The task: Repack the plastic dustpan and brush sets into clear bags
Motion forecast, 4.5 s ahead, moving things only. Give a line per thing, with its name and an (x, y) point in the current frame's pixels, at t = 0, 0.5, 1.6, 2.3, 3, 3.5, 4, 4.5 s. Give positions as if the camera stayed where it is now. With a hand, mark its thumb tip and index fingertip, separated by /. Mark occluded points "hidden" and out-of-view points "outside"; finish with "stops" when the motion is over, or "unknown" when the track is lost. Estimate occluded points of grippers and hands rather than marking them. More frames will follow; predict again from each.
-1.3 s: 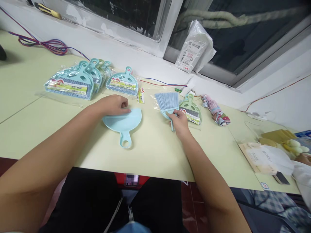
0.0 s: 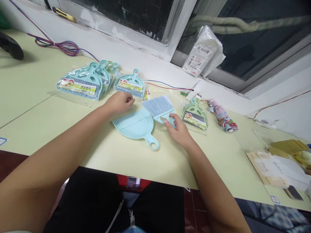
light blue hand brush: (161, 111) (164, 116) (163, 116) (165, 117) (139, 120) (138, 121) (139, 124) (138, 125)
left hand: (134, 100)/(131, 104) (131, 100)/(129, 103) (132, 86)/(128, 85) (127, 87)/(113, 92) unknown
right hand: (164, 122)/(167, 116) (170, 121)/(169, 121) (174, 121)/(178, 126) (175, 129)/(178, 128) (151, 134)/(154, 135) (149, 135)/(152, 135) (148, 135)/(150, 135) (147, 137)/(149, 138)

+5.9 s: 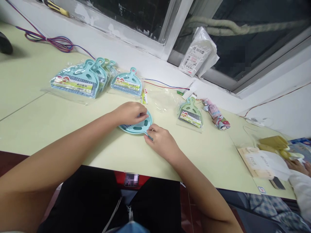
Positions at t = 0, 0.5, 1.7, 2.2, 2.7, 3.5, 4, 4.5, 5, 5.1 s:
light blue plastic dustpan: (135, 126) (134, 125) (143, 131) stops
light blue hand brush: (136, 125) (136, 124) (144, 128) stops
green and white label card: (145, 96) (145, 96) (145, 96) (144, 97) (148, 110) (145, 112) (143, 120) (140, 126) stops
left hand: (146, 116)/(141, 118) (146, 115)/(141, 117) (131, 96)/(125, 103) (132, 95)/(126, 104) (152, 102)/(143, 105) (149, 108)/(150, 104) (149, 113)/(147, 112) (141, 122)/(141, 118) stops
right hand: (147, 135)/(147, 137) (147, 134)/(146, 136) (153, 108)/(149, 105) (148, 103)/(145, 103) (155, 119)/(149, 118) (163, 116)/(160, 116) stops

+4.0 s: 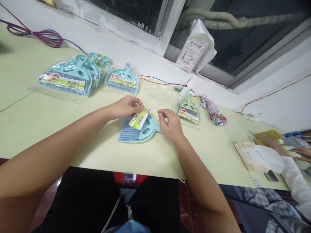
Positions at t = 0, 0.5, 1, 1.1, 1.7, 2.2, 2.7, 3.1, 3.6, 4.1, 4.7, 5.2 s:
green and white label card: (140, 118) (137, 125) (137, 125) (137, 125) (136, 126) (136, 128) (136, 130) (136, 129) (136, 126) stops
left hand: (146, 111)/(143, 110) (138, 120)/(138, 116) (138, 120)/(136, 116) (139, 119)/(135, 116) (142, 116)/(136, 116) (139, 127)/(140, 128) (138, 129)/(139, 128) (139, 130)/(140, 128) (140, 98)/(140, 94) (134, 96)/(133, 91) (135, 98)/(135, 94) (137, 100)/(138, 96)
right hand: (161, 114)/(157, 114) (161, 115)/(157, 115) (160, 116)/(157, 115) (160, 116)/(157, 115) (160, 115)/(157, 115) (161, 116)/(158, 118) (161, 116)/(158, 118) (160, 116)/(158, 118) (172, 110)/(171, 112) (163, 107)/(164, 105) (158, 106)/(162, 106) (172, 107)/(176, 105)

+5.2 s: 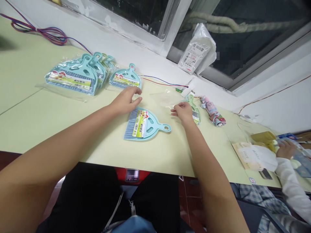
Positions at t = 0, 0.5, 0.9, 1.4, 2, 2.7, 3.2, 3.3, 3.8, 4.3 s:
green and white label card: (140, 124) (140, 124) (140, 124) (140, 124) (140, 123) (139, 128) (137, 111) stops
clear plastic bag: (167, 101) (190, 122) (182, 134) (176, 136) (173, 140) stops
left hand: (141, 100)/(142, 95) (145, 104)/(147, 101) (146, 105)/(147, 102) (146, 104)/(147, 102) (144, 103)/(145, 101) (154, 114)/(155, 113) (161, 129)/(162, 123) stops
right hand: (174, 107)/(178, 105) (211, 126)/(212, 124) (204, 137)/(205, 135) (195, 136)/(197, 138) (160, 130)/(157, 126) (169, 121)/(170, 122) (169, 135)/(179, 139) (169, 136)/(177, 140) (168, 133)/(175, 135) (171, 131)/(174, 130)

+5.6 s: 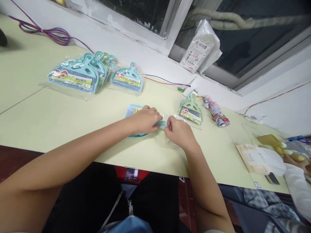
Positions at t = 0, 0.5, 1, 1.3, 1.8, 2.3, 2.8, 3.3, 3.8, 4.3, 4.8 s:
light blue plastic dustpan: (140, 124) (138, 124) (139, 123) (139, 126) (139, 126) (142, 124) (146, 123) (151, 125) (153, 125) (154, 126) (156, 127)
light blue hand brush: (140, 121) (139, 121) (140, 119) (141, 122) (140, 122) (144, 122) (147, 121) (153, 123) (155, 124) (156, 125) (158, 125)
green and white label card: (137, 111) (134, 130) (138, 130) (137, 129) (137, 130) (138, 121) (143, 121) (150, 123) (150, 123) (151, 124) (153, 124)
clear plastic bag: (171, 137) (170, 135) (172, 132) (172, 133) (171, 134) (171, 132) stops
left hand: (159, 126)/(158, 124) (157, 125)/(156, 124) (160, 124)/(156, 123) (161, 125)/(156, 124) (160, 126)/(158, 124) (132, 104)/(129, 101) (138, 113)/(137, 108) (143, 115)/(143, 112) (144, 116)/(143, 113) (145, 117)/(144, 113) (146, 117)/(146, 113)
right hand: (169, 128)/(168, 127) (168, 126)/(167, 125) (167, 125)/(165, 123) (165, 123)/(165, 123) (165, 124)/(165, 123) (165, 125)/(164, 123) (163, 124)/(163, 123) (162, 124)/(162, 124) (183, 121)/(184, 127) (181, 125)/(182, 128) (182, 127)/(181, 129)

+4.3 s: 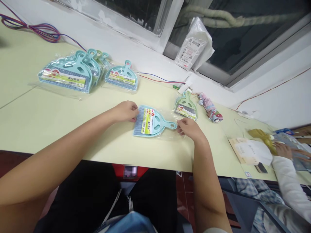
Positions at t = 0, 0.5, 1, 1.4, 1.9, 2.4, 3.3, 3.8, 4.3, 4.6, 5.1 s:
light blue plastic dustpan: (151, 124) (153, 124) (152, 125) (153, 124) (148, 124) (151, 118) (145, 109) (144, 110) (145, 110) (148, 108) (150, 107)
light blue hand brush: (152, 122) (154, 123) (154, 123) (154, 123) (150, 123) (152, 116) (147, 107) (146, 109) (146, 109) (150, 107) (152, 106)
green and white label card: (148, 122) (150, 122) (150, 122) (150, 123) (146, 121) (148, 115) (143, 106) (142, 108) (141, 108) (145, 105) (146, 104)
clear plastic bag: (166, 127) (165, 128) (165, 128) (165, 128) (162, 128) (164, 121) (157, 114) (156, 114) (156, 115) (159, 113) (160, 112)
left hand: (141, 115)/(140, 111) (142, 115)/(142, 111) (143, 116)/(142, 111) (143, 116)/(143, 113) (142, 113)/(140, 109) (136, 98)/(137, 104) (136, 88)/(150, 101) (135, 89)/(148, 102) unknown
right hand: (177, 122)/(178, 125) (177, 123)/(177, 126) (180, 127)/(180, 126) (178, 127)/(178, 127) (174, 126)/(177, 125) (175, 120)/(181, 120) (172, 114)/(176, 115) (172, 114)/(175, 116) (172, 114)/(176, 115) (174, 114)/(178, 114) (176, 113)/(180, 114)

